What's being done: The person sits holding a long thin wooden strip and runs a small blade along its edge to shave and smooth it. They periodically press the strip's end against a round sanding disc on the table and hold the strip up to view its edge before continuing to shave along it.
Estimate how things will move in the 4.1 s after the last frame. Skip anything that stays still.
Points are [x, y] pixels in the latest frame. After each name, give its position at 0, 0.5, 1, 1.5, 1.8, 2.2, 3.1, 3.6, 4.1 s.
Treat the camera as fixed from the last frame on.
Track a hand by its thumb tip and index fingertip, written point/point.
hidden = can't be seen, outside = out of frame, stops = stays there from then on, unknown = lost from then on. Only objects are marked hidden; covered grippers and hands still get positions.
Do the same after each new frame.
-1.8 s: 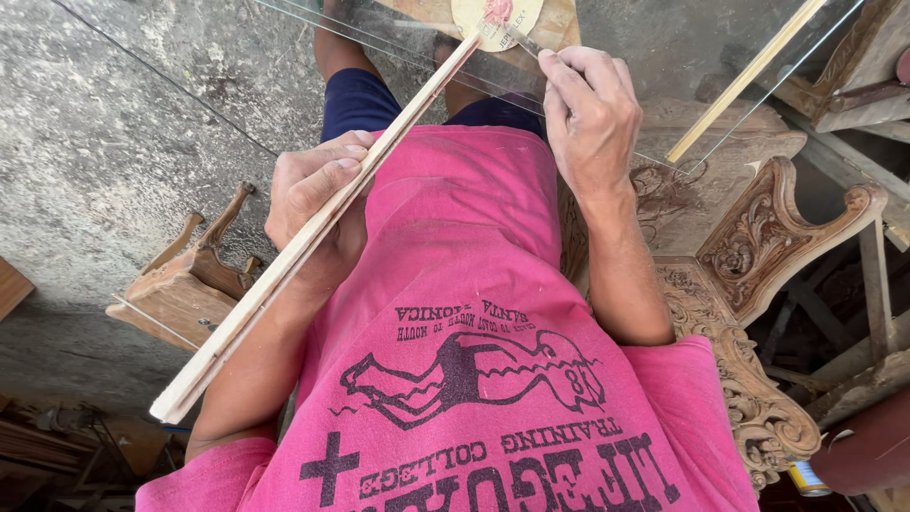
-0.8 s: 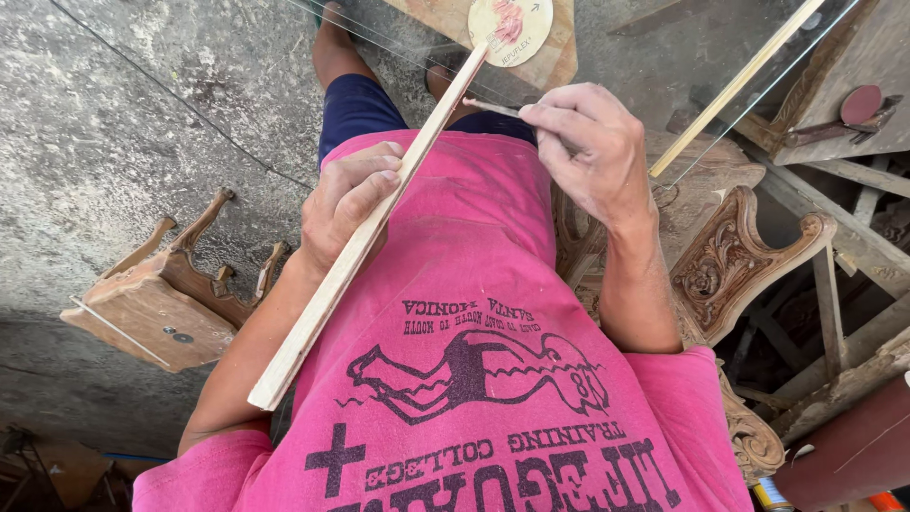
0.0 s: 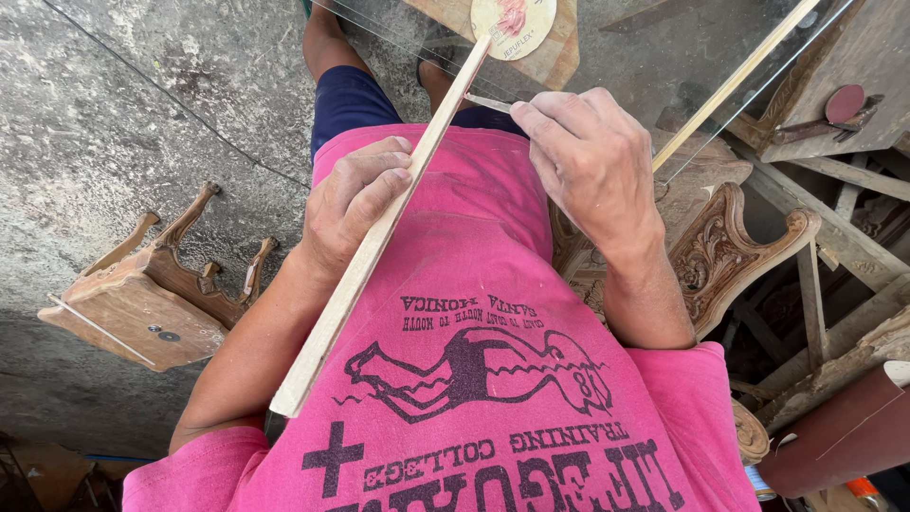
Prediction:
long thin grooved wooden strip: [387, 223] [362, 214] [334, 204] [356, 215] [344, 210] [338, 203] [391, 229] [396, 230] [399, 232]
small stained metal blade: [505, 107] [502, 115] [468, 122] [496, 124] [488, 128] [468, 131] [499, 129] [497, 148] [503, 125]
left hand: [414, 195]/[407, 168] [410, 153]/[392, 149] [397, 141]/[377, 139] [405, 155]/[389, 152] [404, 145]/[384, 145] [401, 141]/[380, 138] [423, 186]/[413, 168] [423, 198]/[414, 174] [423, 205]/[416, 178]
right hand: [531, 131]/[520, 111] [539, 127]/[524, 112] [482, 154]/[478, 128] [531, 150]/[521, 131] [506, 147]/[499, 112] [475, 145]/[468, 115] [527, 165]/[514, 134] [532, 173]/[521, 153] [530, 151]/[519, 133]

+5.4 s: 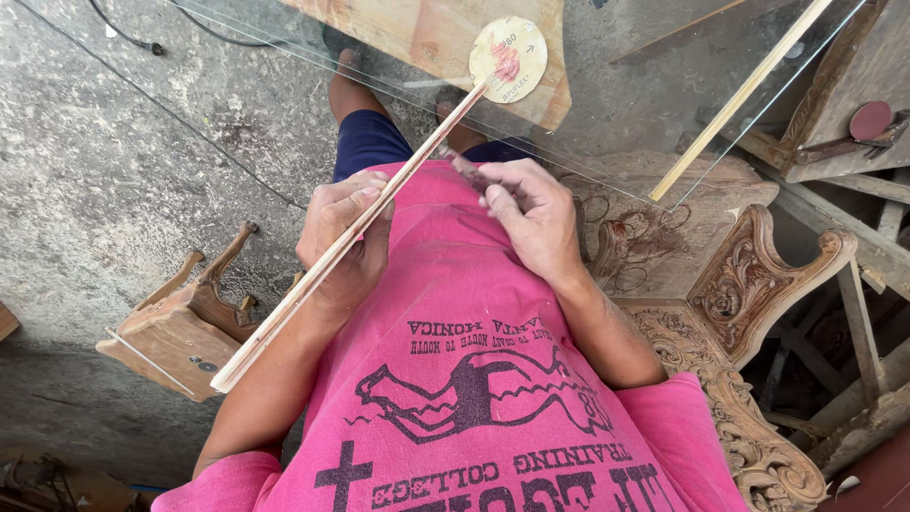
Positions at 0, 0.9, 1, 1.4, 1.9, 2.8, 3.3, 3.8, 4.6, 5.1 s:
long thin grooved wooden strip: [353, 235] [334, 226] [330, 226] [339, 213] [354, 220] [365, 219] [319, 219] [398, 216] [369, 226] [336, 173]
small stained metal blade: [468, 171] [535, 113] [538, 111] [536, 105] [538, 106] [538, 117] [510, 110] [583, 96] [580, 99] [591, 101]
left hand: [395, 190]/[376, 186] [384, 167]/[363, 165] [381, 167]/[358, 164] [391, 155]/[370, 150] [395, 178]/[376, 166] [398, 181]/[383, 171] [342, 192]/[300, 172] [431, 178]/[411, 165] [364, 240]/[337, 205] [345, 166]/[325, 152]
right hand: [494, 187]/[485, 170] [540, 119]/[542, 86] [540, 113]/[544, 81] [538, 108]/[542, 77] [545, 109]/[544, 80] [543, 110]/[531, 89] [502, 90]/[498, 62] [580, 86]/[590, 60] [581, 101]/[591, 73] [588, 95]/[602, 67]

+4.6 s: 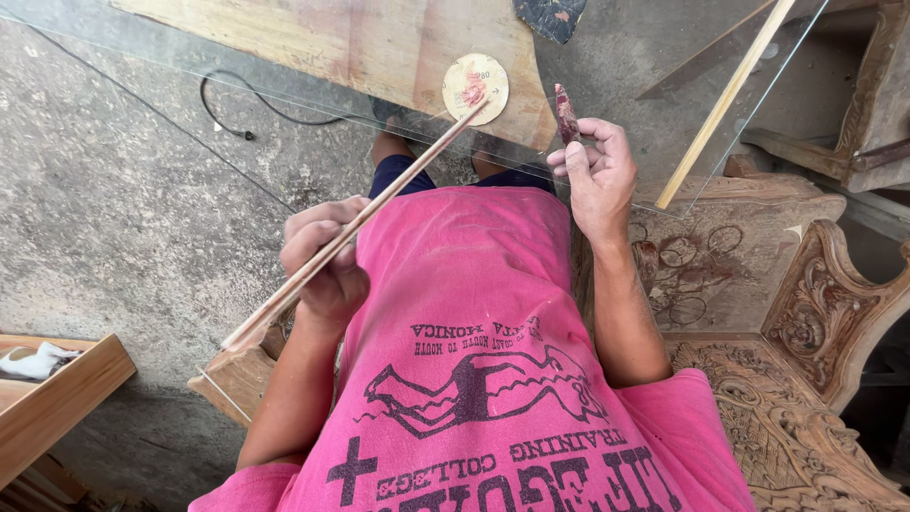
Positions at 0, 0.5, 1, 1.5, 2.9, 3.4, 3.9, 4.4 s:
long thin grooved wooden strip: [357, 223] [332, 184] [308, 154] [334, 166] [353, 187] [357, 187] [350, 183] [337, 176]
small stained metal blade: [566, 118] [569, 117] [518, 132] [440, 184] [452, 145] [450, 146] [447, 158] [436, 160]
left hand: [353, 235]/[331, 207] [339, 178]/[322, 167] [302, 161]/[277, 147] [314, 183]/[294, 175] [331, 235]/[325, 206] [341, 233]/[328, 206] [336, 223]/[319, 197] [328, 198]/[301, 184]
right hand: [566, 120]/[573, 95] [565, 111]/[575, 86] [518, 140]/[531, 113] [471, 202]/[464, 184] [484, 160]/[473, 147] [479, 173]/[463, 146] [482, 175]/[464, 157] [443, 174]/[438, 148]

